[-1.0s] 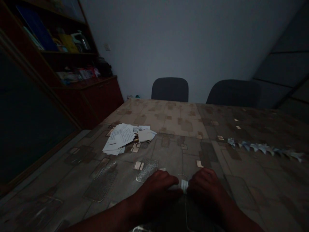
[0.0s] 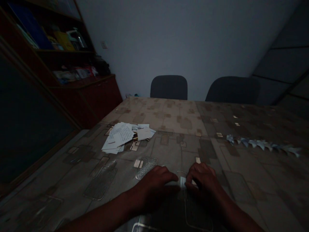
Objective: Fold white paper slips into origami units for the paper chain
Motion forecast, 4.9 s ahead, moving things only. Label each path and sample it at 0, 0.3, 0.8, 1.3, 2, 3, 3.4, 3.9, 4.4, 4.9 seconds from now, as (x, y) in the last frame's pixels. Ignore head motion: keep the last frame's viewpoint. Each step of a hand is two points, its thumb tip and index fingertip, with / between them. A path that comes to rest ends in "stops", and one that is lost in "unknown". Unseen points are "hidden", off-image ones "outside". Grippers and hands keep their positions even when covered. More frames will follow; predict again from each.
small folded white paper slip: (182, 182) (183, 181) (184, 183) (183, 182) (183, 182) (184, 183) (184, 183) (184, 181) (181, 175) (182, 179)
left hand: (177, 190)/(178, 183) (178, 188)/(175, 188) (177, 191)/(176, 188) (177, 191)/(177, 186) (180, 192)/(175, 189) (179, 192)/(177, 187) (179, 192)/(176, 188) (183, 185)/(178, 183) (185, 180)/(177, 182) (186, 185)/(177, 187)
right hand: (190, 181)/(189, 184) (190, 181)/(188, 184) (195, 187)/(191, 187) (193, 184)/(190, 187) (192, 183)/(189, 184) (193, 184)/(190, 179) (190, 184)/(189, 181) (189, 182)/(186, 177) (188, 178)/(189, 181) (186, 179)/(187, 187)

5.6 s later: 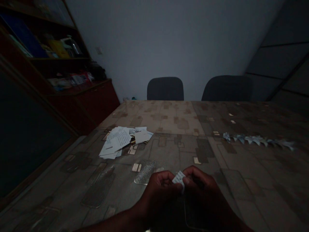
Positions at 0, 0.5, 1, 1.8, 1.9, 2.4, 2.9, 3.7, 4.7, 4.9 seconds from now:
small folded white paper slip: (179, 179) (180, 183) (182, 186) (184, 189) (183, 188) (182, 188) (183, 189) (183, 190) (183, 187) (183, 187)
left hand: (185, 186)/(176, 189) (181, 188)/(174, 194) (176, 191)/(179, 184) (176, 196)/(177, 193) (175, 196)/(177, 193) (174, 199)/(180, 193) (176, 200)/(181, 192) (177, 200)/(181, 187) (178, 199)/(180, 188) (176, 199)/(173, 203)
right hand: (186, 179)/(185, 182) (186, 184)/(185, 189) (190, 187)/(190, 194) (191, 188)/(189, 192) (191, 188)/(189, 192) (191, 187)/(189, 192) (191, 188)/(189, 193) (192, 189)/(189, 190) (191, 186)/(188, 186) (193, 187)/(188, 184)

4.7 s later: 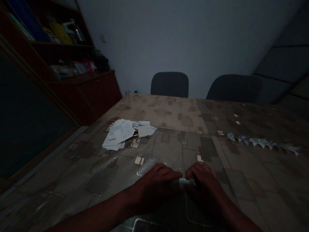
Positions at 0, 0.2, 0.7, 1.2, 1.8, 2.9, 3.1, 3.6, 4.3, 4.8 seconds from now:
small folded white paper slip: (185, 182) (184, 182) (184, 183) (184, 182) (184, 183) (189, 176) (190, 181) (186, 180) (185, 177) (185, 177)
left hand: (180, 193)/(182, 183) (177, 194)/(174, 197) (180, 195)/(180, 195) (179, 194)/(172, 200) (175, 192)/(168, 201) (179, 176)/(182, 169) (183, 179)/(188, 178) (181, 178)/(178, 185) (184, 181)/(182, 180) (184, 180)/(182, 178)
right hand: (192, 182)/(189, 181) (193, 183)/(190, 180) (192, 183)/(189, 180) (190, 183)/(187, 179) (190, 182)/(190, 183) (193, 173)/(192, 169) (192, 175)/(190, 172) (190, 176)/(183, 175) (192, 183)/(191, 188) (190, 183)/(191, 188)

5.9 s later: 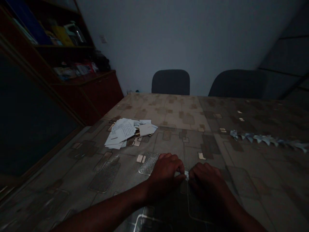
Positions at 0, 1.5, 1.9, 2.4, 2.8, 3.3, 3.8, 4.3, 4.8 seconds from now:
small folded white paper slip: (186, 175) (189, 176) (189, 175) (189, 173) (187, 173) (188, 170) (187, 164) (185, 169) (187, 167)
left hand: (184, 175)/(182, 173) (186, 175)/(181, 179) (185, 172)/(182, 177) (190, 175)/(187, 175) (187, 173)/(185, 175) (184, 170)/(182, 171) (181, 159)/(182, 157) (180, 169)/(183, 171) (186, 173)/(184, 170)
right hand: (193, 179)/(193, 182) (198, 182)/(193, 179) (195, 178)/(193, 179) (194, 174)/(194, 178) (191, 173)/(195, 180) (191, 170)/(195, 178) (194, 165)/(197, 173) (190, 171)/(191, 170) (193, 171)/(189, 172)

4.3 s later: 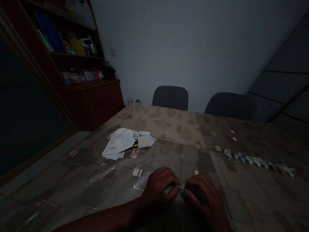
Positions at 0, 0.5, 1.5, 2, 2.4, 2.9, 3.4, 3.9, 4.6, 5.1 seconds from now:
small folded white paper slip: (181, 187) (183, 185) (182, 183) (182, 182) (182, 182) (180, 180) (181, 182) (181, 182) (180, 182) (178, 184)
left hand: (177, 186)/(180, 189) (182, 192)/(180, 188) (181, 189)/(181, 190) (180, 189)/(179, 192) (179, 188)/(177, 189) (179, 183)/(172, 174) (179, 186)/(176, 177) (181, 187)/(180, 193) (180, 185)/(177, 191) (180, 186)/(178, 187)
right hand: (186, 189)/(187, 189) (189, 190)/(186, 191) (186, 191)/(183, 189) (185, 190)/(185, 192) (185, 190)/(187, 190) (187, 183)/(186, 184) (184, 187)/(185, 191) (183, 187)/(184, 192) (184, 186)/(183, 193) (183, 188)/(186, 196)

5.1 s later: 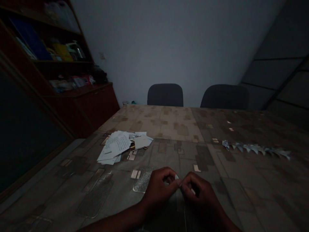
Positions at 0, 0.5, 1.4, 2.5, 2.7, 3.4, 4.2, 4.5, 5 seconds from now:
small folded white paper slip: (178, 180) (180, 183) (180, 184) (180, 183) (179, 186) (181, 188) (183, 180) (182, 184) (181, 184)
left hand: (179, 183)/(178, 184) (179, 179)/(178, 186) (180, 188)/(178, 189) (181, 185)/(178, 188) (182, 187)/(179, 191) (183, 186)/(177, 190) (184, 189)/(179, 178) (182, 180)/(179, 180) (180, 175)/(178, 182)
right hand: (183, 185)/(186, 192) (186, 186)/(188, 192) (185, 184)/(185, 189) (184, 183)/(186, 191) (184, 186)/(187, 194) (185, 185)/(187, 194) (187, 177)/(189, 186) (184, 183)/(186, 190) (184, 183)/(186, 189)

